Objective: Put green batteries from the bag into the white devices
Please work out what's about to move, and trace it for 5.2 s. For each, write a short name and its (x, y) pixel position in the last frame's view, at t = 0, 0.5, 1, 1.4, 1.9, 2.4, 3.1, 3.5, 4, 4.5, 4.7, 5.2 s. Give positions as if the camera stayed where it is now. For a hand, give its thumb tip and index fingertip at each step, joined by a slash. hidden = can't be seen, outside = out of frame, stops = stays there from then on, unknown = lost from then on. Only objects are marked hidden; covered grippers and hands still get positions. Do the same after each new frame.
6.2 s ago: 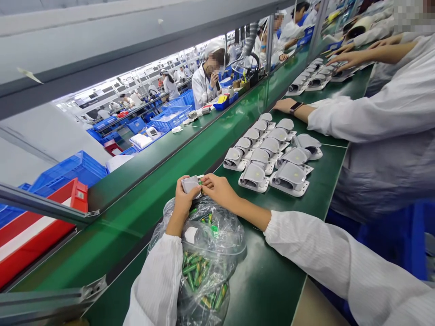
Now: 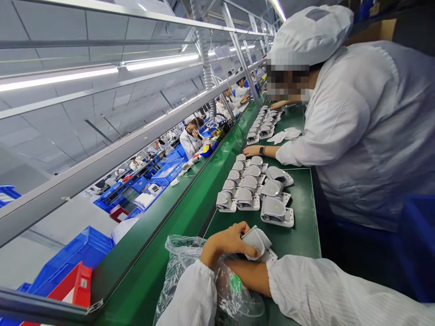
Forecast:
white device: (257, 244) (199, 237) (186, 257) (194, 256) (197, 258) (199, 258) (200, 257) (200, 257) (200, 256) (199, 256) (189, 254) (190, 255)
left hand: (259, 262)/(248, 238) (205, 239)/(195, 229) (189, 256)/(179, 252) (200, 261)/(186, 250) (203, 262)/(189, 249) (207, 263)/(191, 248) (208, 264)/(192, 248) (208, 263)/(192, 249) (208, 262)/(193, 248) (206, 260)/(191, 248) (191, 256)/(185, 250) (191, 256)/(186, 251)

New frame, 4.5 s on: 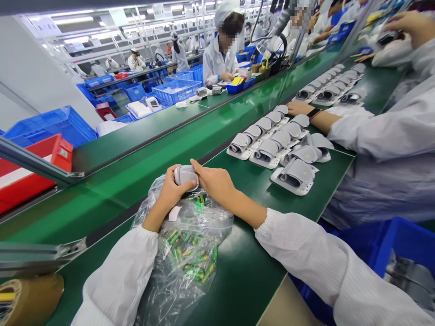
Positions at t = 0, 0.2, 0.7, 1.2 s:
white device: (186, 177) (177, 171) stops
left hand: (195, 182)/(181, 167) (182, 173)/(174, 167) stops
right hand: (200, 175)/(192, 161) (195, 187)/(188, 180) (208, 204)/(200, 209) (205, 205)/(200, 209)

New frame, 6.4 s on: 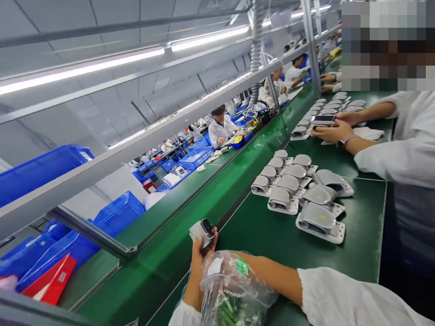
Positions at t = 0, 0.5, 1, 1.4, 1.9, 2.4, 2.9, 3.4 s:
white device: (202, 233) (211, 260) (205, 264) (206, 252) stops
clear plastic bag of green batteries: (235, 294) (229, 322) stops
green battery: hidden hidden (219, 234) (216, 240) (215, 242) stops
green battery: hidden hidden (231, 231) (228, 239) (227, 239) (226, 239) (218, 248) (219, 254)
left hand: (202, 235)/(203, 227) (199, 256)/(206, 248) (203, 263)/(204, 250) (209, 252)/(201, 244) (213, 255)/(204, 243) (204, 250)/(201, 244) stops
right hand: (227, 278)/(221, 266) (219, 261)/(222, 261) (220, 228)/(222, 233) (217, 240)/(218, 239) (224, 250)/(223, 252) (226, 240)/(221, 244) (219, 253)/(219, 247) (222, 265)/(221, 261)

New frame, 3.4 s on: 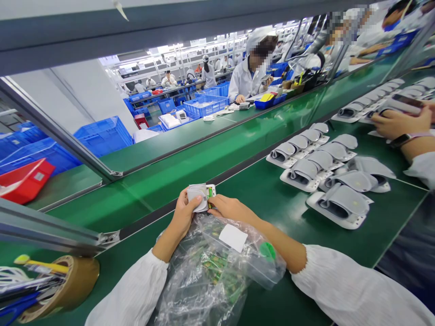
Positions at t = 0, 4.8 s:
white device: (302, 175) (230, 178)
left hand: (201, 194)/(195, 188) (234, 177)/(222, 177)

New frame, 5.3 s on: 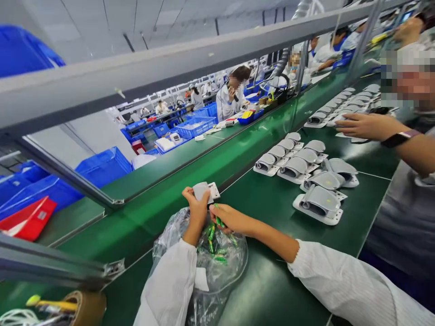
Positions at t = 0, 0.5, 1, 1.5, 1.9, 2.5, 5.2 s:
white device: (205, 192) (204, 193) (207, 194) (213, 196) (214, 195) (208, 193) hidden
green battery: (218, 221) (208, 216) (214, 207) (223, 198) (220, 196) (216, 194) hidden
green battery: hidden (222, 229) hidden hidden hidden (231, 203) hidden
left hand: (207, 191)/(193, 190) (207, 191)/(193, 186) (211, 192)/(198, 186) (221, 197)/(209, 187) (220, 197)/(210, 187) (212, 191)/(198, 186) unknown
right hand: (207, 207)/(214, 217) (206, 216)/(212, 220) (214, 202)/(216, 208) (223, 195)/(226, 197) (223, 201)/(225, 205) (232, 202)/(227, 201) unknown

